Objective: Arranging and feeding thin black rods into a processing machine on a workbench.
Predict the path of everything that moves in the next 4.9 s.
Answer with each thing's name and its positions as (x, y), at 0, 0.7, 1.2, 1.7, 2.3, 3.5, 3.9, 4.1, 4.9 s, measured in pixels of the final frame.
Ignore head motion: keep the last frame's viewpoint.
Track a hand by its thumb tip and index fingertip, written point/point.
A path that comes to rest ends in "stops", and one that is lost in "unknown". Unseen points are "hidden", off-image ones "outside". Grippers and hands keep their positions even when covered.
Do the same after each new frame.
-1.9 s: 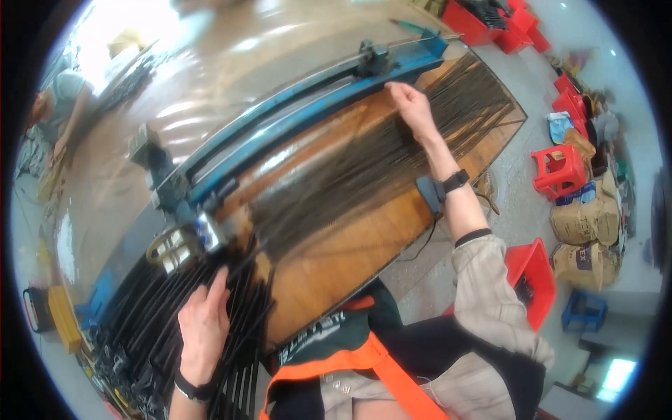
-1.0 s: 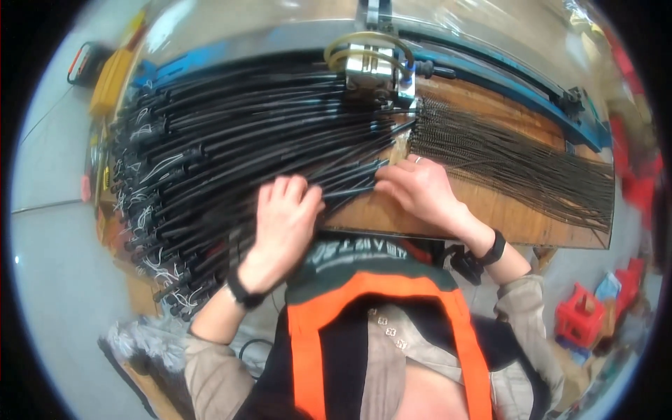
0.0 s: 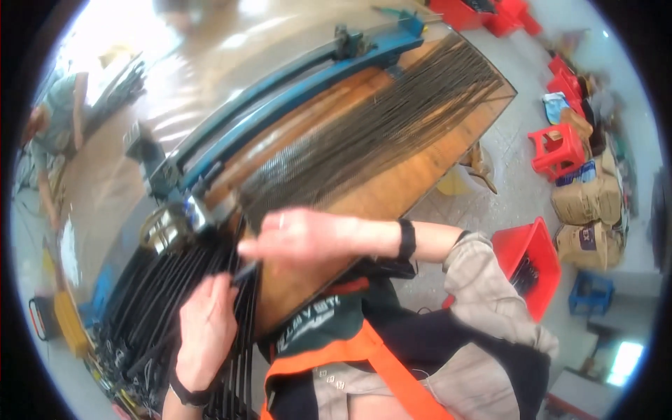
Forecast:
black umbrella shaft: (208, 304) (131, 238) (98, 246) (137, 275) (165, 274) (90, 304) (116, 235) stops
long thin coil spring: (299, 233) (258, 131) (200, 72) (242, 170) (226, 218) (128, 167) (252, 100) (249, 100) (247, 107)
left hand: (222, 295)/(226, 279) (149, 232)/(161, 190) (98, 240)/(98, 203) (142, 278)/(143, 244) (161, 277)/(164, 243) (94, 294)/(85, 281) (138, 211)/(136, 202) (147, 198)/(145, 198) (146, 198)/(144, 200)
right hand: (278, 245)/(247, 238) (267, 153)/(252, 116) (251, 73)/(242, 74) (255, 178)/(255, 174) (232, 212)/(220, 189) (152, 182)/(150, 184) (306, 57)/(305, 57) (311, 58)/(313, 58) (313, 65)/(306, 57)

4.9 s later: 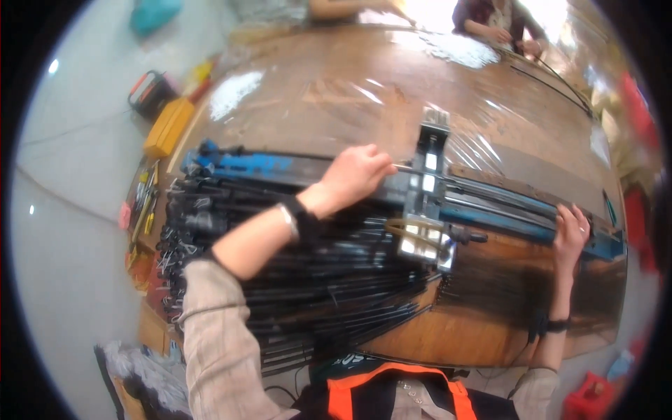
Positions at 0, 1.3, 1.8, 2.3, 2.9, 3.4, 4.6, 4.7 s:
black umbrella shaft: (331, 159) (261, 111) (283, 107) hidden hidden hidden hidden hidden
black umbrella shaft: hidden hidden hidden hidden (340, 341) (311, 348) (315, 299) (312, 292)
long thin coil spring: hidden (555, 289) (550, 359) (499, 325) (493, 312) (494, 308) (481, 321) (482, 322)
left hand: (389, 170)/(382, 167) (299, 117)/(310, 110) (289, 128)/(303, 117) (357, 351)/(365, 344) (376, 334)/(379, 327) (367, 342)/(381, 320) (365, 381)/(386, 379) (334, 388)/(349, 384)
right hand: (558, 218)/(560, 208) (557, 272)/(560, 268) (560, 356)/(556, 355) (462, 319)/(465, 311) (442, 307)/(443, 300) (446, 307)/(446, 302) (450, 316)/(453, 313) (453, 314)/(455, 312)

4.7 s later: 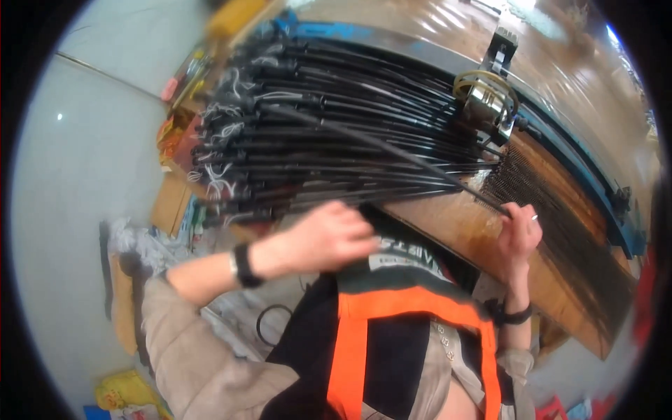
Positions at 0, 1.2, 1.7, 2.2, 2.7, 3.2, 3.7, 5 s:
black umbrella shaft: (368, 141) (468, 84) (438, 63) (362, 30) (311, 28) (317, 36) (393, 46) (409, 61)
long thin coil spring: (525, 229) (581, 199) (578, 179) (546, 103) (532, 53) (565, 118) (558, 139) hidden
left hand: (358, 251)/(378, 247) (535, 119)/(562, 123) (506, 94)/(533, 101) (427, 17)/(438, 14) (356, 5)/outside (363, 18)/(370, 9) (465, 63)/(458, 60) (459, 59)/(453, 58)
right hand: (499, 211)/(503, 207) (584, 212)/(598, 205) (576, 194)/(585, 181) (573, 159)/(572, 148) (484, 56)/(485, 56) (559, 120)/(558, 116) (599, 177)/(602, 179) (520, 151)/(524, 136)

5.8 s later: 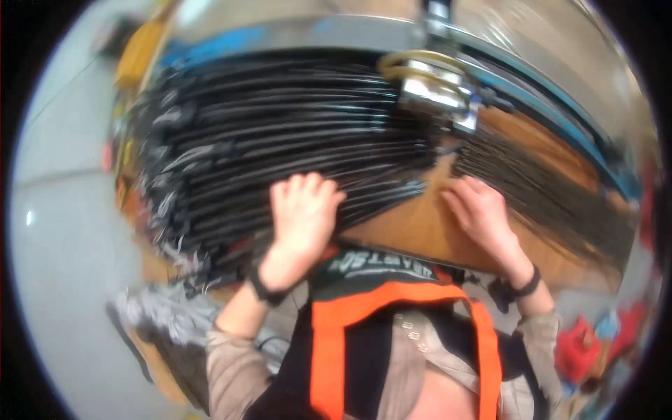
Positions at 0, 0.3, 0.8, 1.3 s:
black umbrella shaft: (299, 220) (287, 233) (340, 181) (533, 78)
long thin coil spring: (514, 210) (509, 201) (507, 223) (573, 170)
left hand: (341, 193)/(334, 193) (369, 196)/(364, 194) (424, 200)/(423, 195) (513, 95)/(545, 104)
right hand: (449, 195)/(450, 190) (452, 189)/(452, 187) (462, 203)/(465, 185) (571, 175)/(588, 167)

